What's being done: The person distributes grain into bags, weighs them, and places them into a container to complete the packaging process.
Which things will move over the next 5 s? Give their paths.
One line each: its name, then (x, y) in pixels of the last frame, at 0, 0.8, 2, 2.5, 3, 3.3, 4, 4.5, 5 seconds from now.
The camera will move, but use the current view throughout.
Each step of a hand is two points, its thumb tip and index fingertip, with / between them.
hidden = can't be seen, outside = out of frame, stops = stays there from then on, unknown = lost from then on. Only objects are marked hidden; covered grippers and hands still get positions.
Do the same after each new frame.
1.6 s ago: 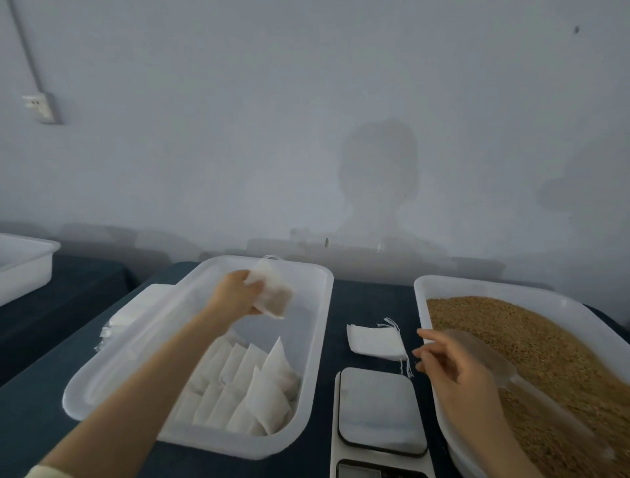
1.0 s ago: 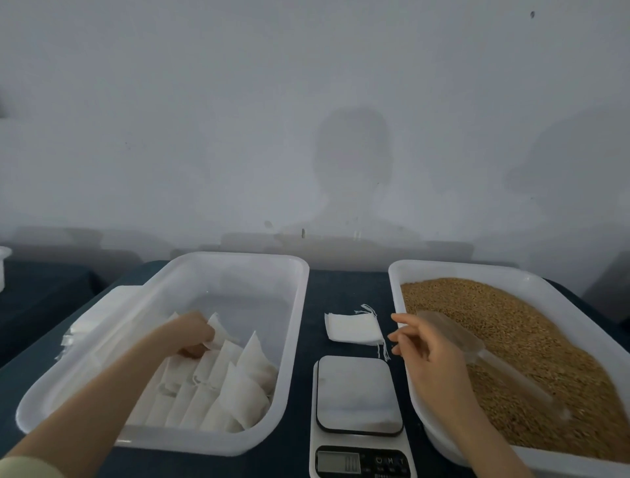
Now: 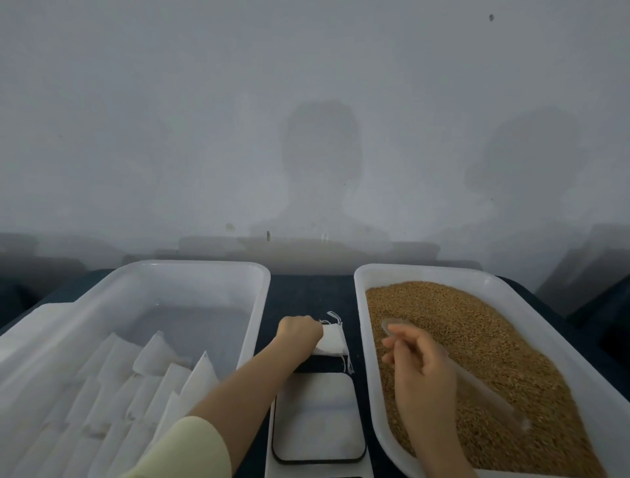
white drawstring filter bag: (329, 339) (327, 398) (306, 400) (309, 400) (314, 395) (318, 393) (317, 402) (312, 399) (307, 407)
clear plastic scoop: (443, 361) (443, 361) (443, 361) (443, 361) (443, 361) (443, 361) (443, 361) (443, 361) (427, 353)
left hand: (301, 348)/(301, 335) (322, 387)/(325, 392) (323, 372)/(323, 389) (314, 379)/(309, 393) (339, 422)/(341, 351) (314, 396)/(335, 344) (322, 402)/(338, 359) (324, 400)/(334, 359) (324, 403)/(335, 365)
right hand: (396, 344)/(386, 331) (354, 357)/(348, 347) (318, 389)/(326, 392) (331, 389)/(320, 389) (320, 386)/(330, 414) (333, 375)/(354, 411) (325, 377)/(335, 418) (371, 350)/(357, 346) (454, 383)/(464, 381)

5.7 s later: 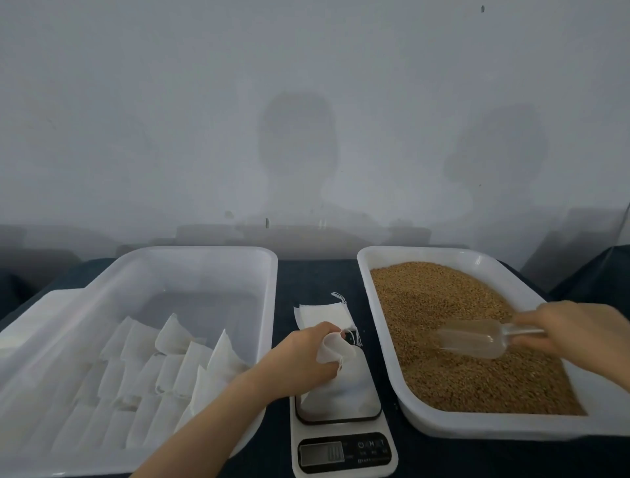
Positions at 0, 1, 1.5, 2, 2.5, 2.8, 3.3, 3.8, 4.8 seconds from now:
clear plastic scoop: (487, 338) (467, 333) (434, 323) (401, 330) (396, 325) (398, 322) (376, 305) (469, 319) (458, 337)
left hand: (341, 359)/(345, 330) (351, 367)/(346, 328) (354, 361)/(346, 325) (354, 357)/(347, 325) (367, 363)/(358, 335) (377, 365)/(365, 337) (361, 356)/(350, 327) stops
right hand: (502, 344)/(493, 326) (499, 350)/(489, 331) (481, 340)/(460, 311) (435, 330)/(418, 317) (424, 315)/(408, 307) (412, 302)/(419, 298) (414, 286)/(417, 281) (482, 321)/(474, 296) (488, 343)/(479, 325)

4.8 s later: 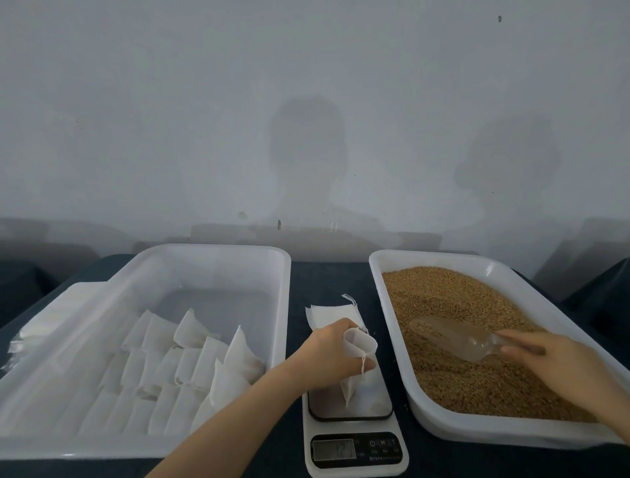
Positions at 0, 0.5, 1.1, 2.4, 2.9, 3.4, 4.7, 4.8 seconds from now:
clear plastic scoop: (471, 341) (435, 326) (402, 318) (475, 343) (470, 353) (475, 336) (428, 326) (437, 322)
right hand: (501, 348)/(492, 330) (475, 330)/(454, 306) (423, 302)/(403, 281) (506, 352)/(497, 329) (495, 354)/(488, 341) (507, 339)/(500, 320) (461, 326)/(448, 305) (478, 326)/(465, 306)

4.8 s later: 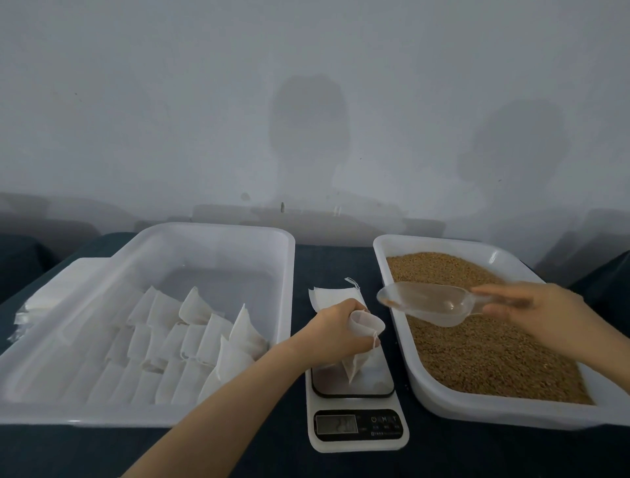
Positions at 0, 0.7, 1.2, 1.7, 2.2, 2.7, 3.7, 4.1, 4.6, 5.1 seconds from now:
white drawstring filter bag: (360, 345) (360, 345) (364, 341) (358, 317) (356, 336) (356, 337) (355, 337) (356, 338) (354, 338) (349, 330)
clear plastic scoop: (444, 304) (479, 325) stops
left hand: (378, 336)/(369, 311) (380, 338)/(368, 310) (368, 343)/(362, 304) (341, 298)/(337, 301) (345, 316)/(340, 315) (333, 295)/(332, 317) (337, 296)/(328, 319) (348, 317)/(338, 321) (337, 323)/(338, 322) (341, 314)/(330, 321)
right hand: (485, 309)/(472, 289) (442, 324)/(435, 301) (370, 326)/(371, 333) (385, 301)/(378, 288) (370, 318)/(363, 299) (378, 315)/(369, 296) (379, 315)/(370, 296) (379, 316)/(370, 297) (374, 321)/(366, 310) (383, 308)/(372, 304)

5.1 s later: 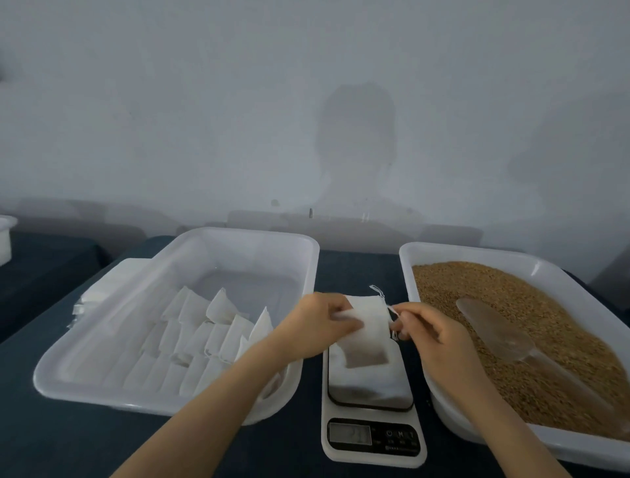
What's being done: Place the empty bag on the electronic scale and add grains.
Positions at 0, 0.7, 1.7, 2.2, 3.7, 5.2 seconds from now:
white drawstring filter bag: (364, 338) (228, 302) (232, 309) stops
white drawstring filter bag: (366, 305) (366, 305) (379, 305) (367, 268) (379, 335) (384, 344)
left hand: (358, 321)/(346, 328) (224, 307)/(224, 310) (346, 316)/(347, 304) (340, 276)/(344, 284) (371, 332)/(368, 342) (378, 336)/(367, 327)
right hand: (401, 318)/(389, 313) (413, 313)/(401, 302) (446, 306)/(437, 294) (443, 307)/(435, 295) (373, 341)/(385, 347) (370, 353)/(373, 331)

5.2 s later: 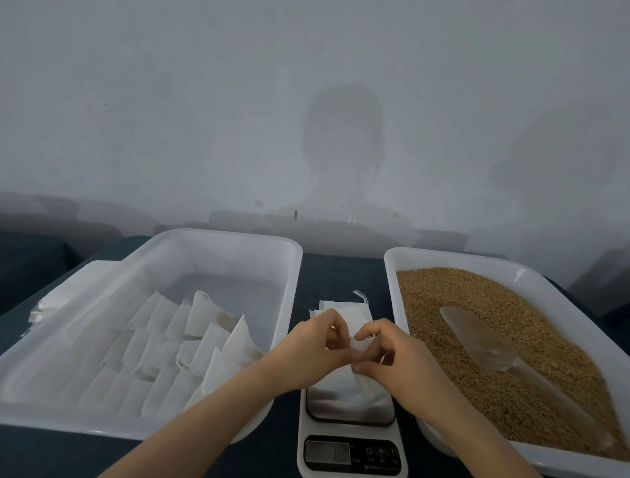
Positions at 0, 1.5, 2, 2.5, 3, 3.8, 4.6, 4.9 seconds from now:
white drawstring filter bag: (364, 360) (363, 358) (354, 357) (352, 359) (351, 358) (351, 353) (350, 349) (351, 355)
clear plastic scoop: (497, 353) (497, 353) (498, 351) (559, 342) (488, 352) (470, 349) (486, 335) (441, 329)
left hand: (359, 347)/(348, 338) (374, 378)/(378, 329) (385, 378)/(376, 333) (375, 381)/(370, 329) (371, 381)/(364, 328) (372, 376)/(360, 326) (370, 373)/(362, 319) (373, 378)/(364, 326)
right hand: (350, 365)/(354, 343) (372, 343)/(374, 366) (510, 377)/(520, 359) outside/(612, 340) (521, 350)/(499, 325) (499, 353)/(483, 328) (528, 354)/(505, 322) (475, 331)/(450, 307)

